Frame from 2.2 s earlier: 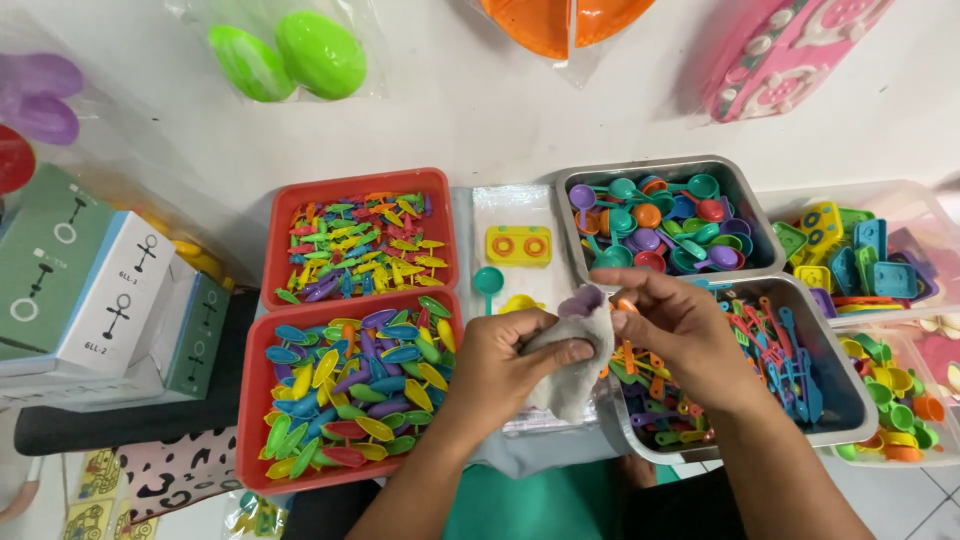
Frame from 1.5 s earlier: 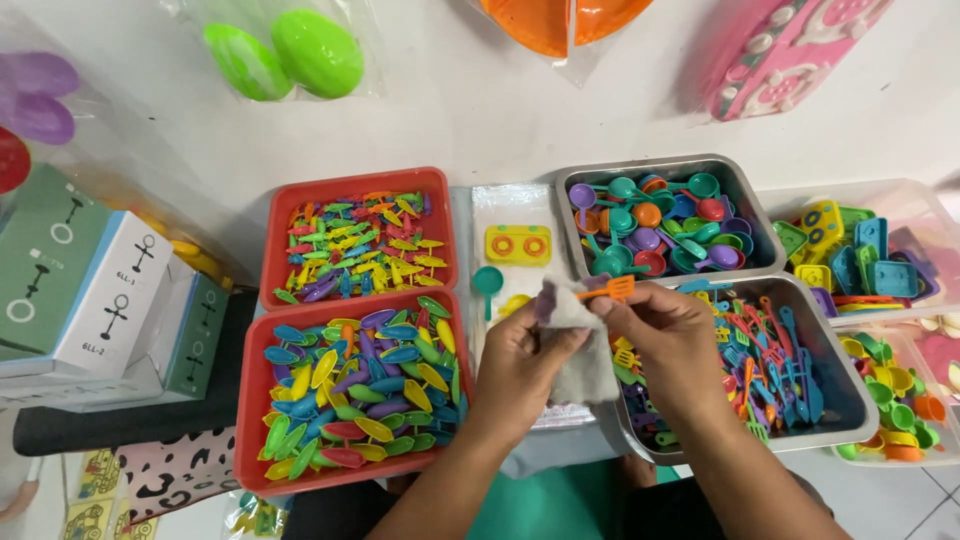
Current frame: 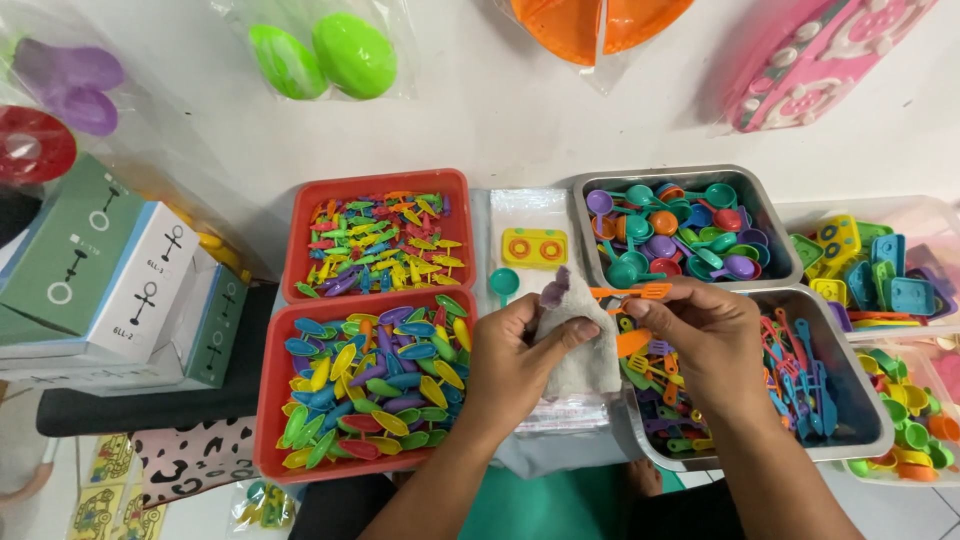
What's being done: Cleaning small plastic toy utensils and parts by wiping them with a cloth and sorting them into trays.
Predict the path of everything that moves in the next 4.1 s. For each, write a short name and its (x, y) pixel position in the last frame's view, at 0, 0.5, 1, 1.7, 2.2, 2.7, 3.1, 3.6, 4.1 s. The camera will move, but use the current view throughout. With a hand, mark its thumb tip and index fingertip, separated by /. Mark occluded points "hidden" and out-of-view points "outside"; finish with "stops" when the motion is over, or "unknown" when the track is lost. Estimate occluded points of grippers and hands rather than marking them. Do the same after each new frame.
grey and purple cloth: (576, 337) (475, 274) (503, 300) (563, 321) (564, 327) (578, 334) (580, 338) (574, 333) (587, 346)
bunch of orange toy utensils: (630, 315) (592, 334) (552, 282) stops
left hand: (596, 325)/(577, 336) (380, 264)/(465, 242) (488, 276)/(503, 274) (577, 309)/(550, 350) (573, 300)/(554, 338) (583, 340)/(583, 308) (582, 351)/(572, 333) (571, 335)/(549, 324) (579, 332)/(574, 315)
right hand: (632, 307)/(638, 302) (616, 317)/(617, 309) (584, 292)/(592, 258) (597, 312)/(617, 274) (595, 311)/(617, 295) (593, 331)/(605, 318) (595, 335)/(606, 323) (612, 321)/(617, 312) (615, 317)/(619, 307)

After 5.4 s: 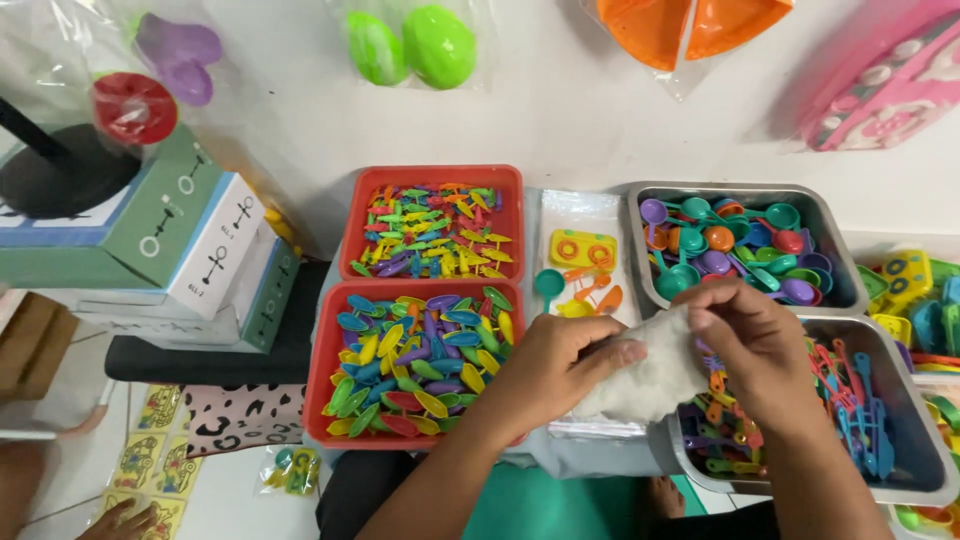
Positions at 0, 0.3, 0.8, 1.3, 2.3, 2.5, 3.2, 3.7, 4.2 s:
grey and purple cloth: (648, 370) (660, 364) (637, 386) (683, 329) (686, 305) (679, 307) (709, 276) (655, 290) (646, 315)
small green toy piece: hidden hidden hidden hidden (648, 299) (643, 307) (687, 270) hidden hidden
left hand: (643, 362)/(618, 363) (632, 369)/(616, 363) (585, 346)/(572, 334) (436, 214)/(425, 203) (657, 325)/(652, 287) (660, 328)/(654, 294) unknown
right hand: (686, 330)/(681, 322) (675, 347)/(673, 336) (668, 394)/(660, 391) (699, 340)/(704, 338) (692, 327)/(695, 317) (670, 347)/(673, 303) (712, 295)/(712, 254) (656, 318)/(651, 290) (652, 330)/(641, 322)

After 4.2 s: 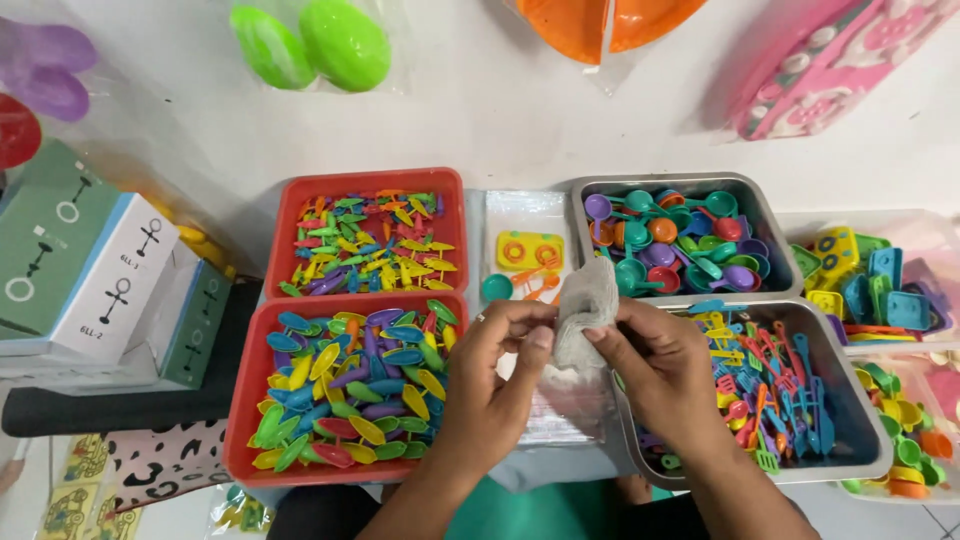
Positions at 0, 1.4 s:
grey and purple cloth: (585, 318) (565, 318)
left hand: (551, 342)/(556, 318) (541, 369)/(537, 339)
right hand: (594, 332)/(583, 324) (571, 329)/(570, 305)

